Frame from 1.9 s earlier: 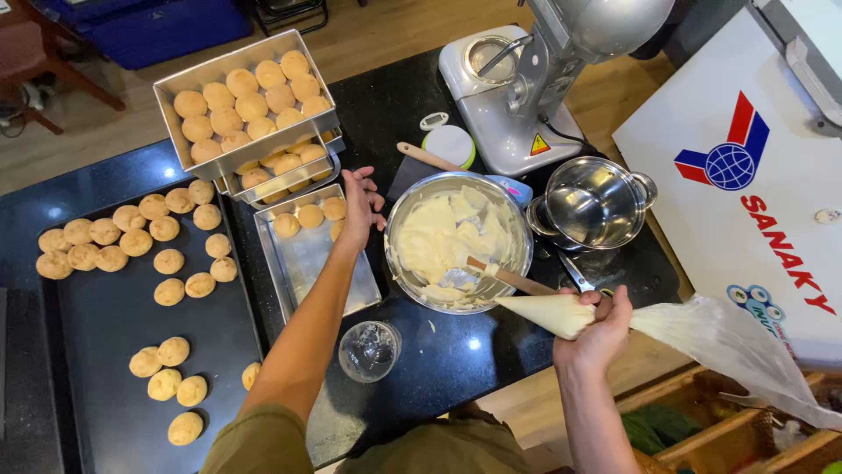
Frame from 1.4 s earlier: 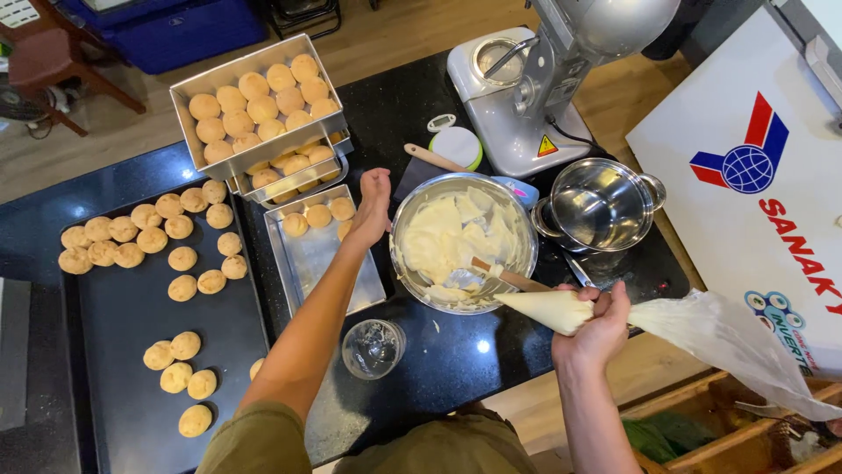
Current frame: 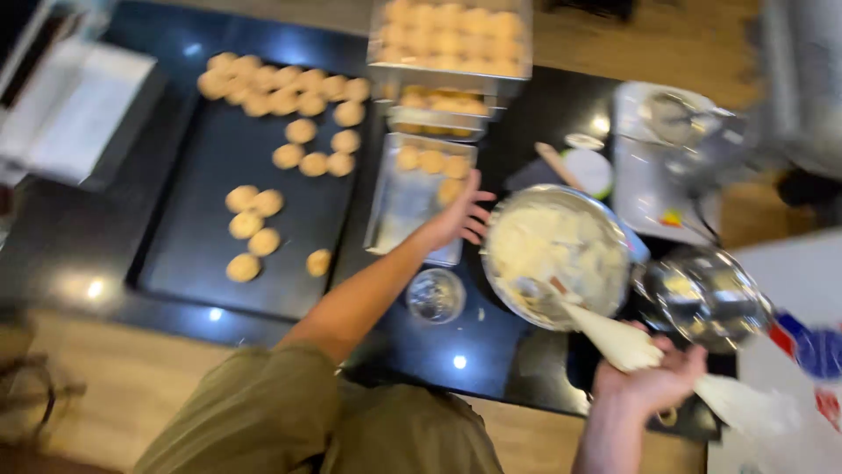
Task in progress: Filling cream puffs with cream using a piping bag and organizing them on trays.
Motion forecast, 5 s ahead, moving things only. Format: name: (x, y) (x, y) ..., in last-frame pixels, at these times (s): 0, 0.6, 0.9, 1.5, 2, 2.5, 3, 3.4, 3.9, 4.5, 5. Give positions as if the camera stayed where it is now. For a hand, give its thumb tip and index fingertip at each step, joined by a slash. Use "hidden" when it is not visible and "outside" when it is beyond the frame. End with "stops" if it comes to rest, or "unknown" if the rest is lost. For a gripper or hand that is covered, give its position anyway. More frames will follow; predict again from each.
clear piping bag of cream: (678, 371) (664, 309) (668, 319) (660, 306) (657, 294) (675, 299) (673, 296) (669, 295) (660, 294) (659, 290) (664, 312)
round golden cream puff: (263, 241) (263, 241) (263, 241) (269, 252) (495, 237) (533, 249) (527, 252) (527, 251) (525, 249) (516, 248) (480, 223)
left hand: (471, 174)/(494, 198) (391, 220)/(385, 212) (274, 255)/(260, 244) (268, 248)/(263, 249) (478, 234)/(484, 211) (519, 268)/(524, 224) (519, 271)/(521, 227) (520, 271)/(521, 227) (520, 270)/(521, 229) (509, 263)/(512, 232) (473, 224)/(478, 213)
right hand: (703, 356)/(672, 348) (719, 305)/(692, 294) (709, 307)/(681, 292) (685, 287)/(644, 284) (689, 268)/(644, 290) (722, 273)/(662, 303) (704, 259)/(658, 296) (699, 258)/(655, 294) (682, 255)/(644, 293) (666, 255)/(638, 286) (678, 278)/(648, 303)

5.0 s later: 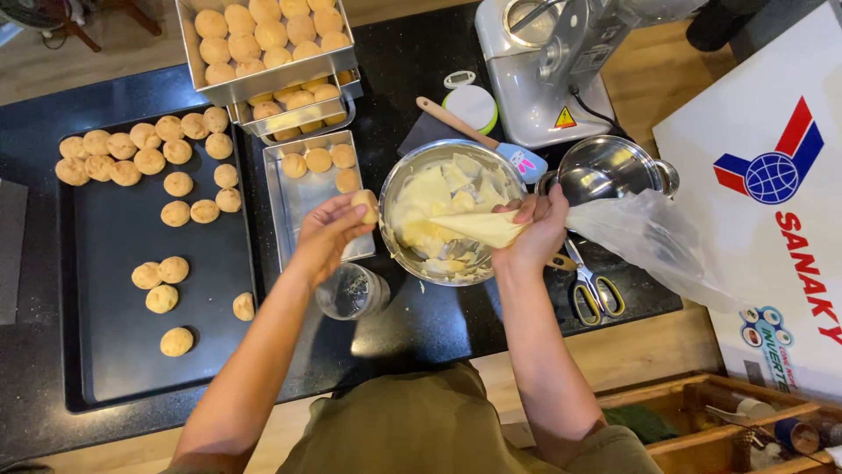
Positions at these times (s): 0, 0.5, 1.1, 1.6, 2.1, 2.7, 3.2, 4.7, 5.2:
clear piping bag of cream: (559, 224) (566, 230) (570, 235) (576, 242) (562, 229) (543, 213) (518, 198) (548, 205) (551, 208)
round golden cream puff: (364, 207) (374, 216) (368, 199) (343, 193) (321, 187) stops
round golden cream puff: (174, 270) (174, 270) (174, 270) (174, 270) (174, 270) (171, 282) (361, 217) (408, 222) (406, 222)
left hand: (360, 210)/(363, 196) (370, 218)/(372, 207) (375, 201)/(364, 194) (323, 202)/(324, 182) (193, 239)/(175, 231) (171, 278)/(168, 274) (347, 223)/(355, 198) (407, 237)/(404, 204) (409, 240)/(402, 203)
right hand: (561, 186)/(542, 221) (564, 199)/(546, 227) (565, 202)/(549, 234) (579, 209)/(561, 233) (596, 205)/(578, 217) (553, 180)/(534, 213) (530, 156)/(497, 203) (538, 163)/(516, 216) (542, 166)/(522, 213)

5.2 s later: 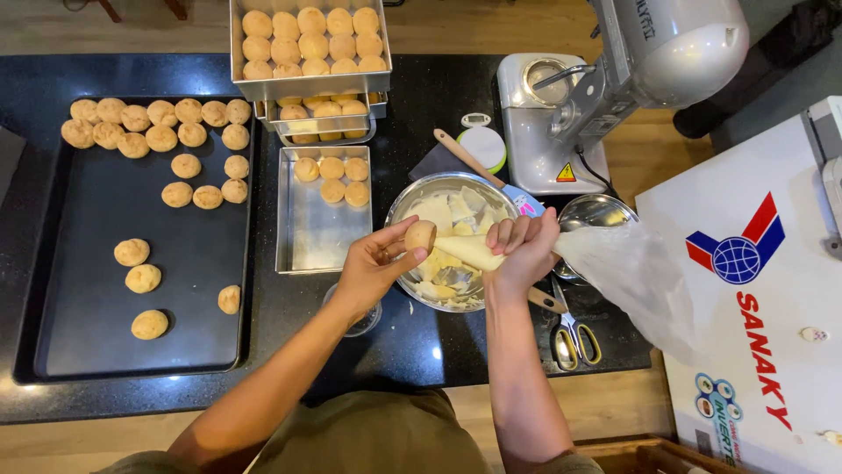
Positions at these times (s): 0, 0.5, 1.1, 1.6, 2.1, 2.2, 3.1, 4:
clear piping bag of cream: (558, 248) (560, 249) (573, 264) (575, 275) (563, 273) (562, 273) (574, 261) (568, 250)
round golden cream puff: (420, 237) (409, 237) (370, 204) (324, 192) (318, 190) (316, 190) (305, 187) (305, 187)
round golden cream puff: (207, 198) (207, 198) (207, 198) (207, 198) (207, 198) (207, 198) (208, 199) (391, 238)
left hand: (421, 254)/(419, 218) (406, 244)/(410, 225) (374, 213)/(371, 194) (333, 206)/(324, 183) (328, 201)/(333, 184) (332, 205)/(340, 192) (207, 199)/(212, 188) (382, 252)/(386, 214)
right hand: (557, 209)/(531, 248) (553, 213)/(530, 246) (568, 232)/(545, 264) (578, 241)/(551, 270) (562, 242)/(538, 274) (559, 242)/(536, 273) (581, 231)/(554, 258) (570, 205)/(526, 250)

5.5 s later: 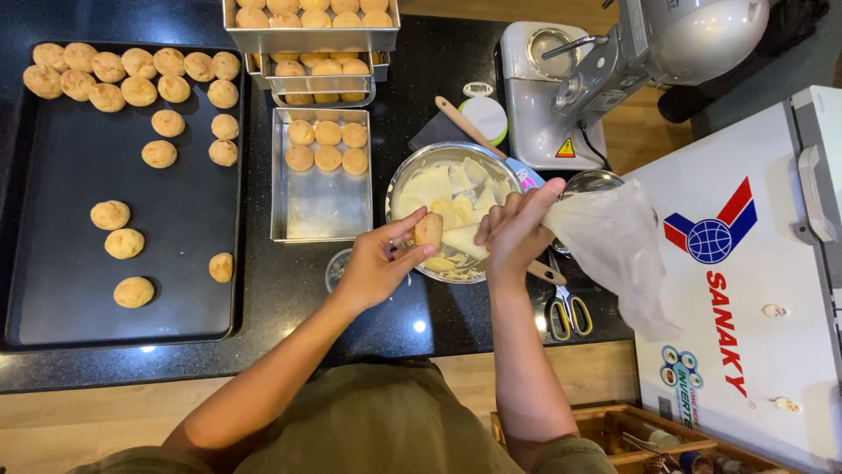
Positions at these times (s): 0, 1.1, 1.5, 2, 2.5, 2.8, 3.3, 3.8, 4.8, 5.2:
clear piping bag of cream: (566, 224) (548, 217) (565, 236) (575, 250) (577, 248) (572, 249) (565, 210) (446, 131) (485, 179) (566, 224)
round golden cream puff: (428, 232) (414, 230) (398, 221) (374, 192) (352, 191) (344, 195) (356, 187) (346, 185) stops
left hand: (430, 251)/(425, 208) (414, 247)/(414, 210) (394, 225)/(400, 206) (376, 199)/(372, 182) (351, 185)/(351, 185) (341, 187)/(338, 196) (352, 178)/(343, 173) (493, 128)/(501, 146) (512, 181)/(495, 136) (159, 230)/(137, 222)
right hand: (560, 182)/(523, 223) (540, 185)/(511, 223) (558, 198)/(526, 234) (568, 216)/(541, 245) (565, 216)/(540, 248) (560, 217)/(536, 252) (529, 188)/(518, 215) (454, 199)/(447, 192) (487, 183)/(483, 171) (565, 216)/(538, 216)

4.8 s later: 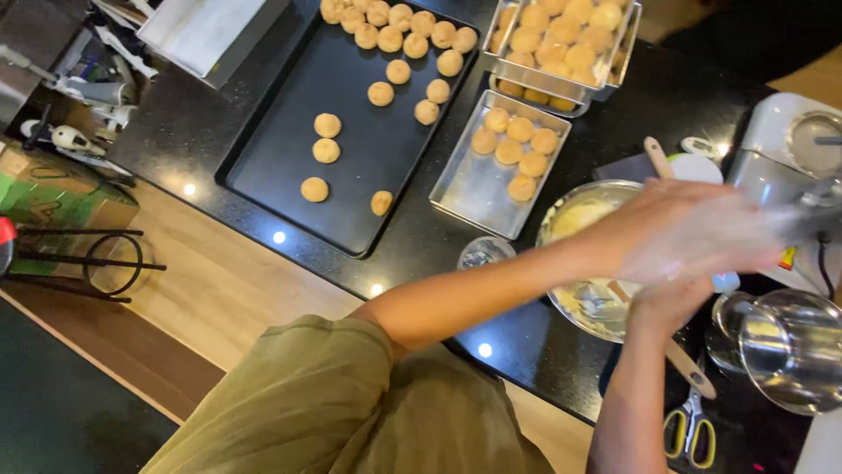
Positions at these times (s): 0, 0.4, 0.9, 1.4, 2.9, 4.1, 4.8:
clear piping bag of cream: (691, 244) (759, 334) (780, 472) outside outside (813, 391) (747, 365)
round golden cream puff: (326, 150) (326, 150) (322, 151) (324, 127) (580, 264) (580, 271) (580, 273)
left hand: (740, 263)/(737, 206) (362, 155)/(351, 142) (314, 160)/(315, 146) (318, 138)/(319, 125) (574, 275)/(589, 252) (577, 289)/(589, 264) (577, 282)/(586, 262)
right hand: (687, 247)/(683, 232) (765, 325)/(724, 308) (737, 393)/(682, 375) (720, 425)/(667, 386) (762, 284)/(680, 309) (721, 270)/(660, 304) (702, 273)/(654, 299)

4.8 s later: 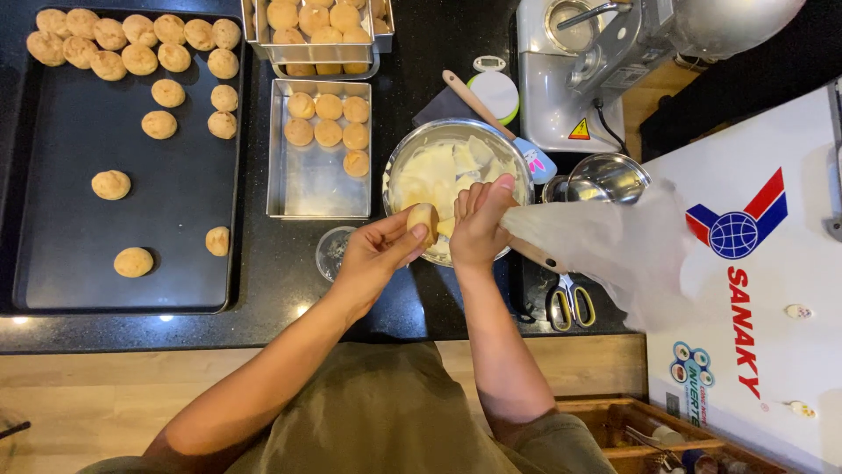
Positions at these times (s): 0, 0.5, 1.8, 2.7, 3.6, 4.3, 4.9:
clear piping bag of cream: (566, 237) (634, 241) (486, 219) (303, 266) (298, 268) (338, 261) (359, 278)
round golden cream puff: (422, 222) (431, 228) (337, 157) stops
left hand: (420, 233)/(425, 210) (422, 228)/(432, 216) (320, 174)/(308, 160) (353, 295)/(330, 250) (341, 300)/(311, 253) (332, 306)/(335, 282) (288, 280)/(302, 270)
right hand: (506, 178)/(486, 217) (551, 184)/(515, 218) (430, 227)/(407, 246) (342, 277)/(342, 254) (337, 310)/(327, 295) (359, 223)/(352, 210) (415, 263)/(422, 265)

